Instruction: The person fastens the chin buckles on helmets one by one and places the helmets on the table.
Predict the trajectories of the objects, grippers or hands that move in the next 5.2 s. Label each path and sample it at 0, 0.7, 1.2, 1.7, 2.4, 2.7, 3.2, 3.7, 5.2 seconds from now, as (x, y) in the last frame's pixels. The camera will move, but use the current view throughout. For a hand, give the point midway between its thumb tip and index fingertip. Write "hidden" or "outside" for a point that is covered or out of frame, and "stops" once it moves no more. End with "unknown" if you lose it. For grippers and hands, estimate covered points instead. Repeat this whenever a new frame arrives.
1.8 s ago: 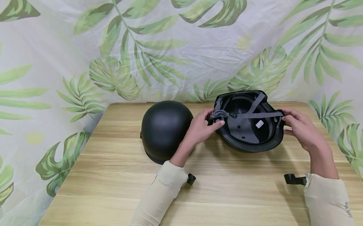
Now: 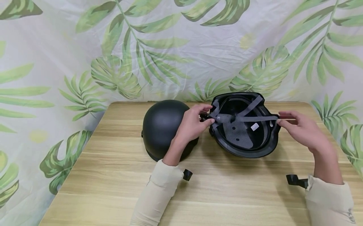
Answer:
left hand: (206, 113) (201, 110) (198, 106) (199, 108) (204, 118) (203, 115) (202, 107) (201, 102) (213, 117)
right hand: (268, 116) (220, 116) (205, 118) (212, 115) (224, 112) (223, 113) (215, 116) (219, 113) (229, 108)

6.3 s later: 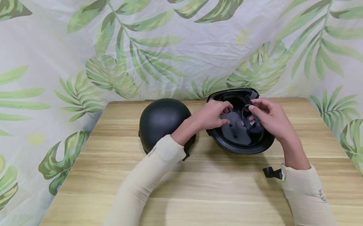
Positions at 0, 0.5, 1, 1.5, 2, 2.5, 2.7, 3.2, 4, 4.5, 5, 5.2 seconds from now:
left hand: (224, 115) (223, 120) (218, 122) (221, 117) (220, 108) (217, 104) (220, 105) (216, 104) (215, 97) (220, 100) (224, 106) (224, 108)
right hand: (242, 104) (239, 106) (239, 107) (238, 109) (238, 110) (235, 109) (234, 109) (234, 110) (237, 106) stops

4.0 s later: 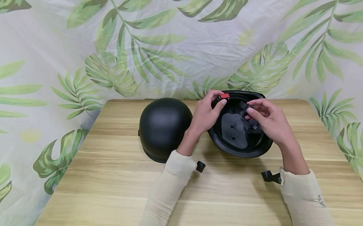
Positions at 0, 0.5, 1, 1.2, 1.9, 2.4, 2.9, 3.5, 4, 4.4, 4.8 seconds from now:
left hand: (217, 98) (222, 100) (226, 107) (226, 109) (226, 108) (224, 109) (225, 109) (227, 111) (227, 112) (224, 116) (223, 122)
right hand: (239, 107) (237, 106) (239, 107) (238, 107) (236, 109) (237, 110) (237, 111) (234, 112) (235, 112) (232, 115) (230, 121)

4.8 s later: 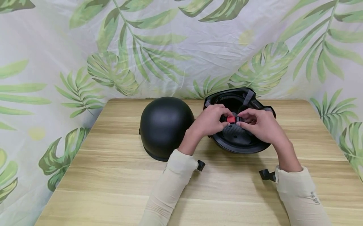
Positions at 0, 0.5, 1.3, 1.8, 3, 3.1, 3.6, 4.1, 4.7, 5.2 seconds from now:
black helmet with chin strap: (239, 121) (240, 121) (242, 122) (242, 124) (237, 121) (236, 120) (232, 120) (229, 120) (227, 120) (226, 120)
left hand: (224, 121) (225, 120) (209, 103) (206, 107) (210, 107) stops
right hand: (230, 120) (230, 122) (256, 113) (262, 118) (254, 121) (255, 121) (250, 126) (246, 128) (242, 131) (240, 131)

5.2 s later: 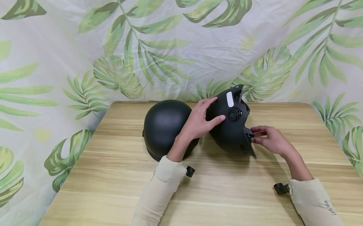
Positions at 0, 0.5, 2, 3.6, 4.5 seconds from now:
black helmet with chin strap: (229, 122) (229, 121) (230, 121) (243, 119) (245, 121)
right hand: (243, 134) (242, 134) (236, 104) (264, 101) (267, 105)

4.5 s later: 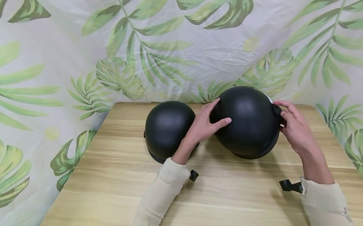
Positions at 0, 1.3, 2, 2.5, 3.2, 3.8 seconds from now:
black helmet with chin strap: (246, 122) (246, 124) (245, 125) (238, 127) (238, 129) (237, 130)
right hand: (269, 107) (261, 108) (261, 111) (256, 118) (252, 116) (251, 116)

